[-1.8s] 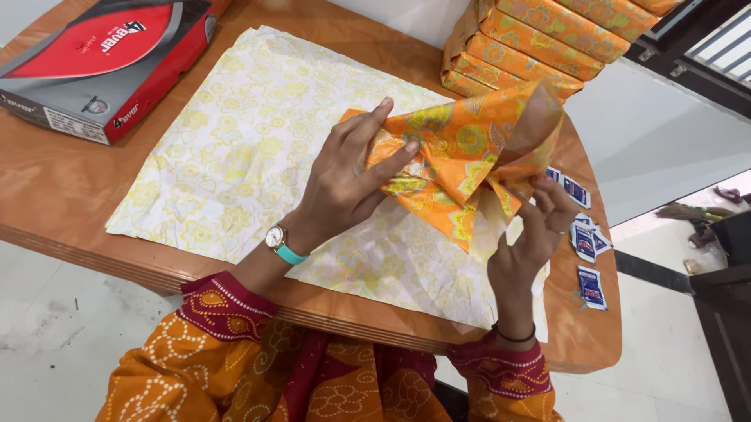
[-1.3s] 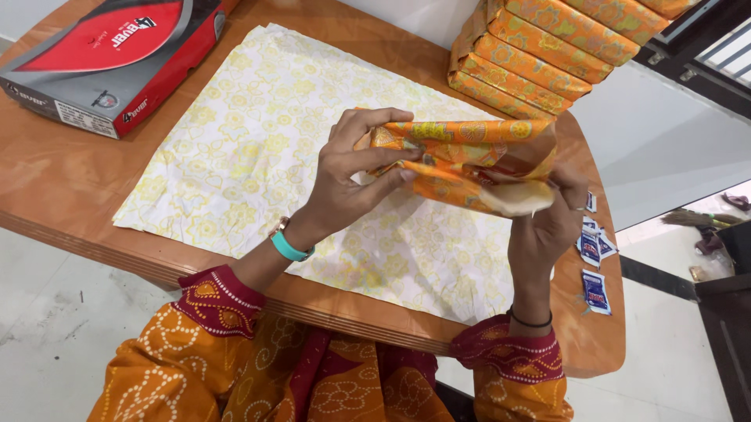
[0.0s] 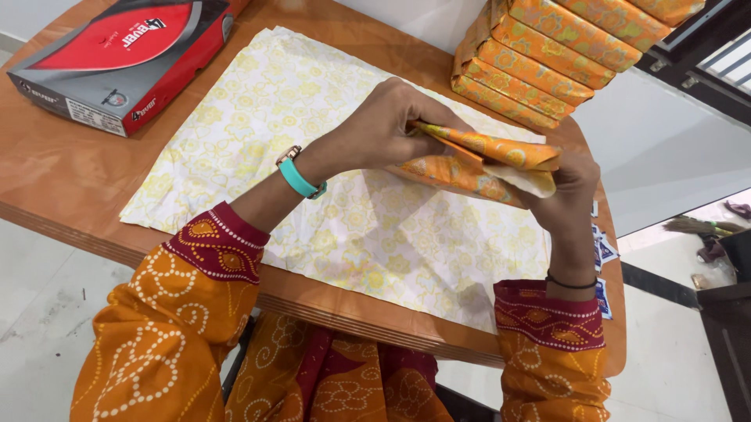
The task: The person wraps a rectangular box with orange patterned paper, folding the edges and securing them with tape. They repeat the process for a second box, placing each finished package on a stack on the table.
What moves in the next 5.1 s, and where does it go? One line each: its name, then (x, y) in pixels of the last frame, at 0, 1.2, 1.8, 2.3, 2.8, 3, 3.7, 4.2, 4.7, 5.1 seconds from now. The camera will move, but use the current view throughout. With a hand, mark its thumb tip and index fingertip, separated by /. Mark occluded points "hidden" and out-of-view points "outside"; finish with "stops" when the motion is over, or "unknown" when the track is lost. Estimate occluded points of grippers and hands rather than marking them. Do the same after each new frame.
box wrapped in orange floral paper: (469, 164) (462, 168) (407, 236) (393, 243) (396, 247) (384, 245) (376, 232) (422, 188) (395, 186) (394, 191)
left hand: (451, 152)/(471, 131) (448, 138)/(484, 125) (481, 165)/(487, 166) (468, 190)/(467, 194) (460, 213)/(459, 203) (447, 190)/(462, 179) (323, 245)/(312, 221) (382, 160)/(366, 152) (534, 257)/(533, 243) (572, 330)/(577, 290)
right hand: (495, 171)/(508, 148) (524, 154)/(528, 134) (508, 210)/(516, 197) (487, 244)/(482, 219) (479, 242)/(488, 212) (463, 236)/(464, 198) (441, 280)/(452, 212) (447, 263)/(493, 216) (442, 262)/(457, 232) (447, 255)/(469, 220)

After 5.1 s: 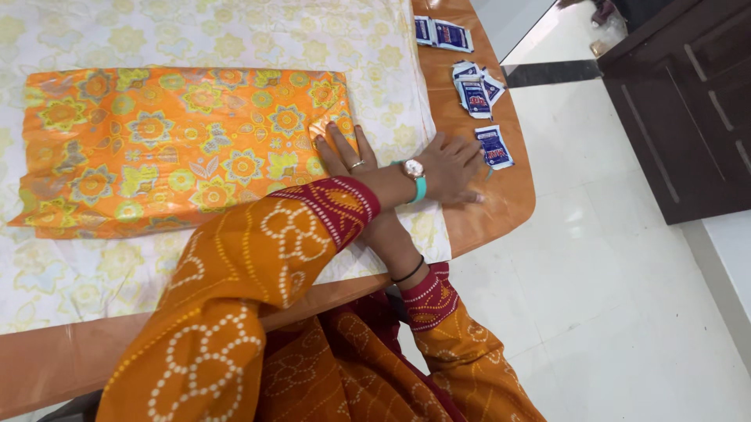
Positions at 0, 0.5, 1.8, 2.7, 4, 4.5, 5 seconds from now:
box wrapped in orange floral paper: (197, 147) (191, 143) (213, 139) (196, 141) (181, 136) (188, 136) (190, 140)
left hand: (482, 202)/(479, 155) (474, 209)/(490, 172) (293, 141)/(339, 138) (316, 172)/(331, 163) (291, 159)/(299, 127) (293, 158)/(292, 145) (300, 157)/(303, 133)
right hand: (313, 193)/(319, 139) (319, 187)/(319, 135) (373, 136)/(360, 123) (355, 155)/(347, 119) (313, 166)/(323, 129) (314, 171)/(311, 131) (314, 179)/(332, 126)

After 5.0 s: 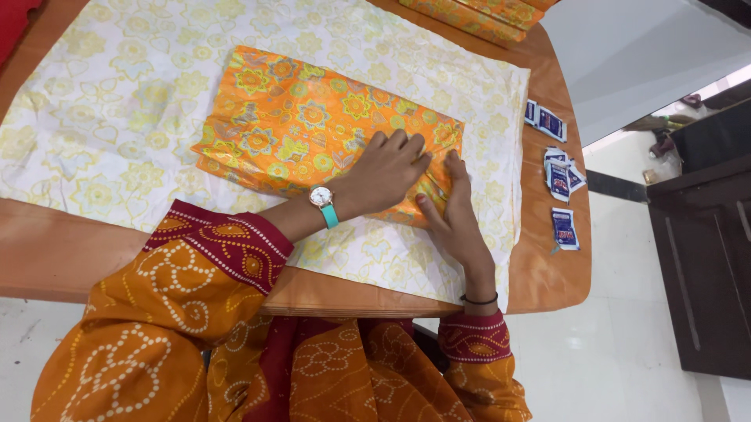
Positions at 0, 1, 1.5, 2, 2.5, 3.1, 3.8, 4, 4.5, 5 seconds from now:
left hand: (414, 174)/(425, 155) (463, 200)/(490, 186) (539, 241)/(549, 244) (438, 144)/(472, 136) (396, 161)/(425, 163) (401, 170)/(421, 161) (386, 154)/(419, 117) (381, 145)/(415, 104) (304, 216)/(274, 192) (276, 172)/(221, 150)
right hand: (423, 195)/(450, 158) (419, 202)/(450, 162) (427, 184)/(442, 154) (441, 177)/(446, 157) (437, 177)/(442, 159) (427, 185)/(424, 159) (424, 183)/(422, 159) (441, 185)/(445, 155) (465, 162)/(480, 152) (429, 206)/(458, 174)

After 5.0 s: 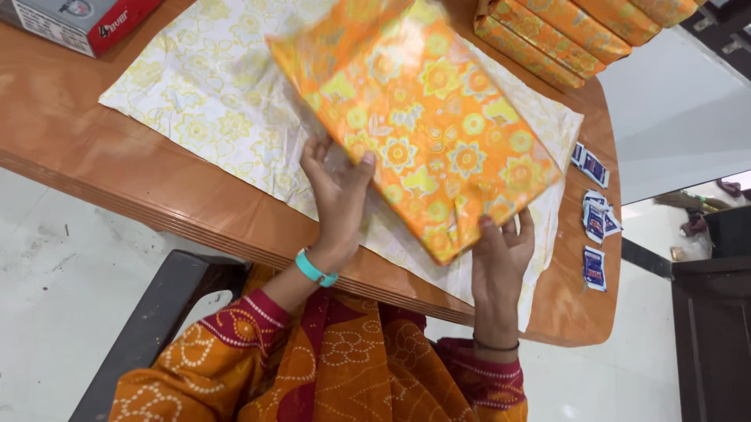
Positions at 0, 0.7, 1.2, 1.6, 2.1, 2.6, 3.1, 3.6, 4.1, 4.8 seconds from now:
box wrapped in orange floral paper: (422, 129) (558, 89) (566, 100) (577, 98) (583, 98) (580, 102) (553, 109) (567, 109) stops
left hand: (367, 157)/(319, 129) (451, 92)/outside (499, 56)/outside (512, 54)/outside (524, 64)/outside (556, 71)/outside (724, 68)/outside outside outside outside
right hand: (486, 220)/(515, 198) (593, 147)/(635, 102) (640, 131)/(689, 90) (719, 89)/(735, 61) (697, 139)/(750, 108) (684, 121)/(735, 84) (683, 124)/(743, 89) (682, 124)/(747, 99) (676, 117)/outside (683, 113)/outside

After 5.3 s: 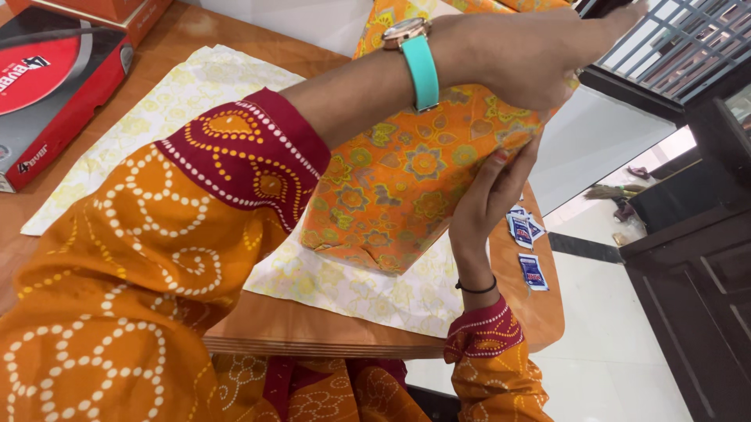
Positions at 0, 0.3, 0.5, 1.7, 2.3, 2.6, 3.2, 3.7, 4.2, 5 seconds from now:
box wrapped in orange floral paper: (417, 158) (413, 154) (414, 142) (401, 173) (408, 163) (406, 166) (411, 162) (405, 166) (410, 162) (407, 160)
left hand: (552, 86)/(621, 7) (577, 54)/(623, 1) (321, 24)/outside (396, 140)/(397, 63) (403, 91)/(398, 48) (403, 92)/(399, 55) (409, 90)/(415, 17) (498, 96)/(524, 52) (494, 91)/(501, 84) (496, 103)/(497, 94)
right hand: (502, 152)/(539, 120) (495, 151)/(532, 123) (498, 152)/(540, 120) (483, 146)/(490, 138) (499, 137)/(502, 135) (494, 137)/(487, 134) (493, 131)/(507, 87) (521, 146)/(522, 109) (529, 147)/(508, 130) (500, 137)/(521, 120)

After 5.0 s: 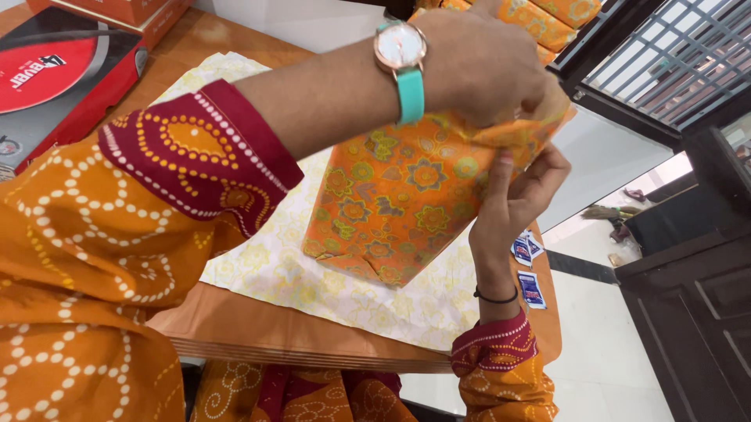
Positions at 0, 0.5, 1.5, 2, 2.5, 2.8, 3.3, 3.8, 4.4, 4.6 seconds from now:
box wrapped in orange floral paper: (417, 170) (411, 176) (418, 163) (415, 174) (410, 178) (412, 184) (410, 180) (407, 185) (404, 201) (406, 206)
left hand: (506, 118)/(507, 110) (538, 135)/(512, 97) (437, 3)/(424, 2) (406, 119)/(402, 118) (398, 136)/(407, 111) (391, 147)/(395, 100) (405, 120)/(387, 67) (398, 132)/(401, 109) (383, 139)/(406, 109) (390, 169)/(424, 131)
right hand: (509, 151)/(530, 135) (505, 152)/(495, 142) (485, 155)/(480, 141) (496, 151)/(482, 149) (484, 164)/(479, 156) (486, 167)/(480, 158) (488, 162)/(481, 156) (479, 162)/(474, 157) (480, 167)/(483, 147) (483, 177)/(486, 153)

